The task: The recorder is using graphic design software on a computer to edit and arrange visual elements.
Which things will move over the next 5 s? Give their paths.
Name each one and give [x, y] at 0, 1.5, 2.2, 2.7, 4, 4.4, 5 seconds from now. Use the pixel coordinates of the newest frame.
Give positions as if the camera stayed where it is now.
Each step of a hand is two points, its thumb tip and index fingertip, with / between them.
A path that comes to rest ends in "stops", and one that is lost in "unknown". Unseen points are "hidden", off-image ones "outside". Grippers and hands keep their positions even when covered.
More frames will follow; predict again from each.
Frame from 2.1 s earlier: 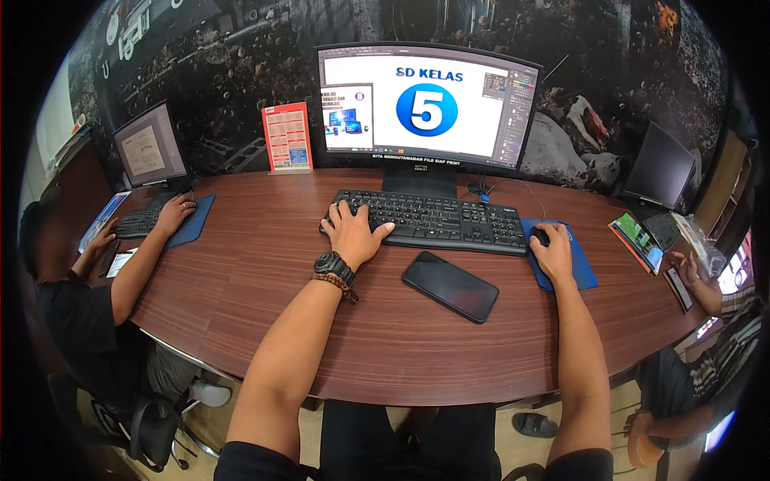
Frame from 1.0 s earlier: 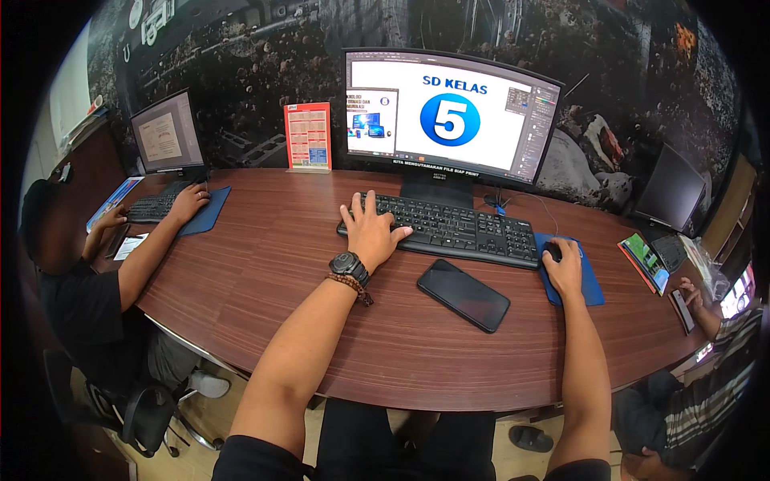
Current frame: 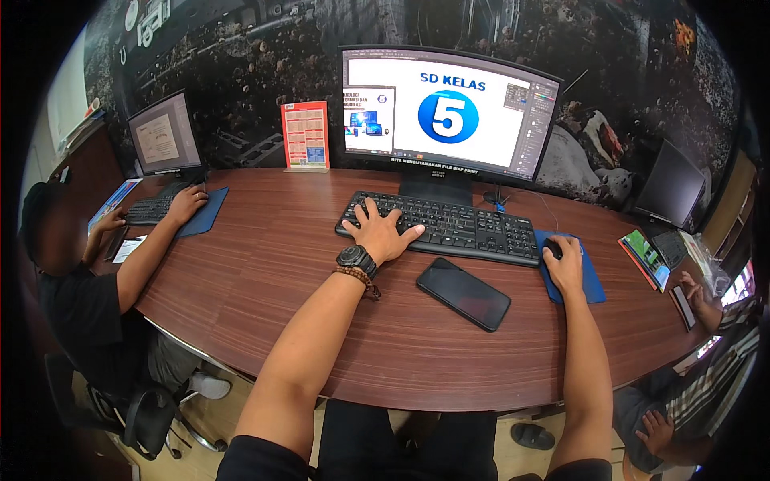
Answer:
left hand: [422, 229]/[395, 213] [395, 220]/[356, 221] [399, 227]/[378, 215] [390, 225]/[368, 219] [400, 227]/[372, 208] [399, 232]/[368, 207] [389, 227]/[365, 221]

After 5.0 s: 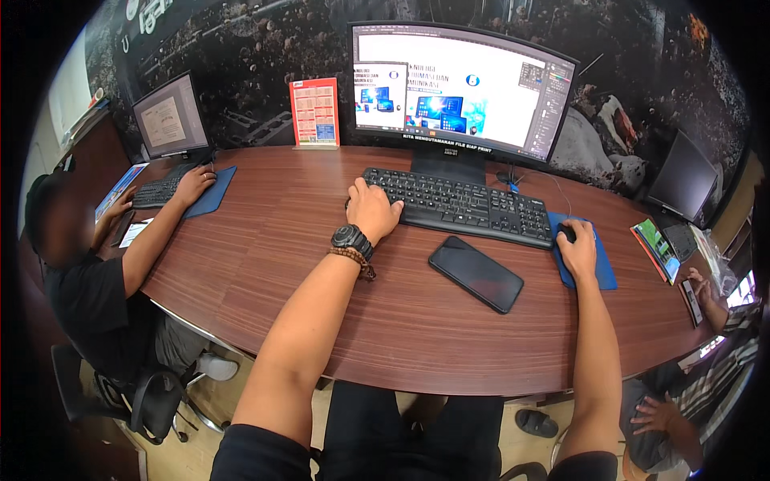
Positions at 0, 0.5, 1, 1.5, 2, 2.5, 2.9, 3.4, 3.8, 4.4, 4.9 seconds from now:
left hand: [400, 205]/[376, 199] [399, 206]/[375, 196] [398, 206]/[376, 189] [412, 208]/[396, 193] [412, 211]/[387, 185] [412, 210]/[387, 185] unknown

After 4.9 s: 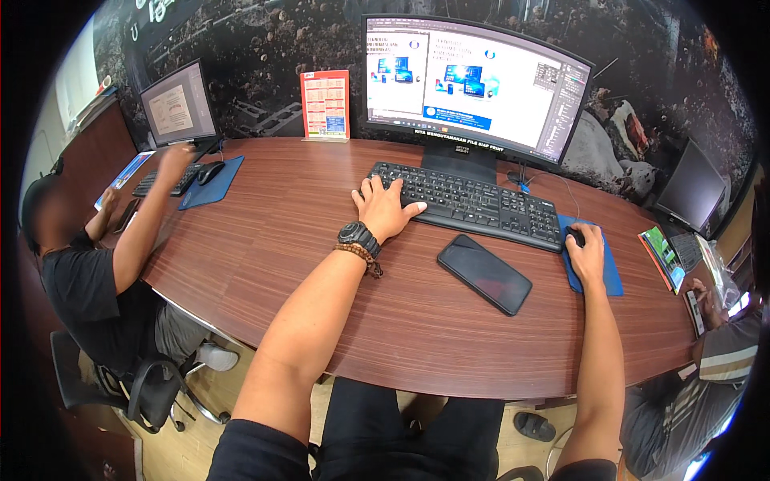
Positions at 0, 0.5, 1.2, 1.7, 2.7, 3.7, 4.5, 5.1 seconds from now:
left hand: [422, 206]/[397, 182] [422, 206]/[397, 182] [422, 207]/[396, 182] [420, 207]/[396, 181] [447, 223]/[443, 204] [409, 201]/[384, 190] [419, 206]/[388, 175] [420, 206]/[388, 176]

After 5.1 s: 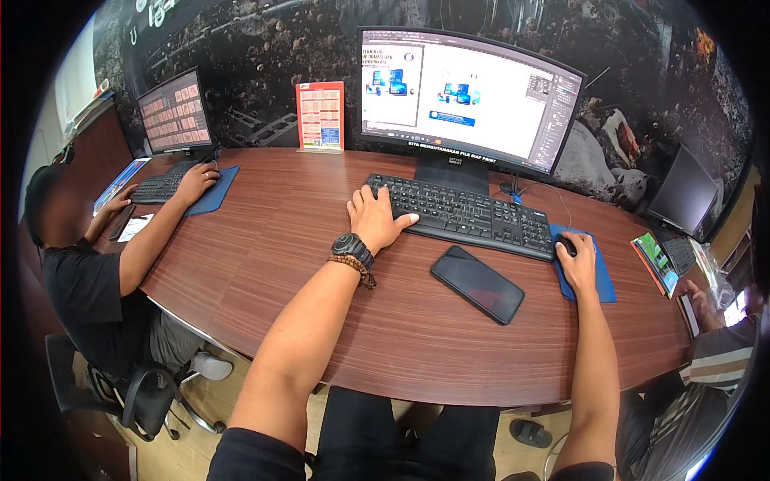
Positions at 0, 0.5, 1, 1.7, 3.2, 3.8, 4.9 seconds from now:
left hand: [414, 217]/[381, 188] [413, 217]/[382, 191] [413, 218]/[384, 193] [411, 217]/[397, 205] [376, 206]/[387, 201] [380, 204]/[386, 200] [413, 221]/[386, 191]

